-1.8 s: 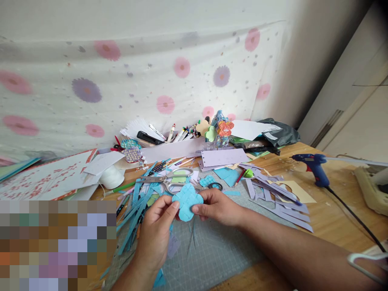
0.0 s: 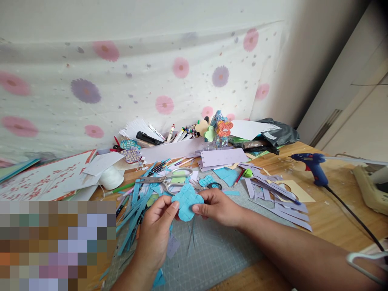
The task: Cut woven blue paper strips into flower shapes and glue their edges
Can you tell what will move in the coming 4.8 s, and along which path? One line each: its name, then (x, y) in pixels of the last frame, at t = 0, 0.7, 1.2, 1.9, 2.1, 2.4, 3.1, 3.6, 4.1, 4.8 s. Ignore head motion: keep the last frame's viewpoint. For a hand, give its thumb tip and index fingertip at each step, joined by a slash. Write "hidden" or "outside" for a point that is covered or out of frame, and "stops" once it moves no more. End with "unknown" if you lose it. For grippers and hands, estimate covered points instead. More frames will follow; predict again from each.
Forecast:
left hand: (178, 201)/(180, 210) (178, 201)/(179, 208) (179, 201)/(178, 208) (180, 201)/(179, 210) (179, 202)/(179, 210) (178, 201)/(178, 210) (177, 201)/(178, 211) (176, 201)/(177, 210) (175, 201)/(175, 211) (186, 204)/(185, 214)

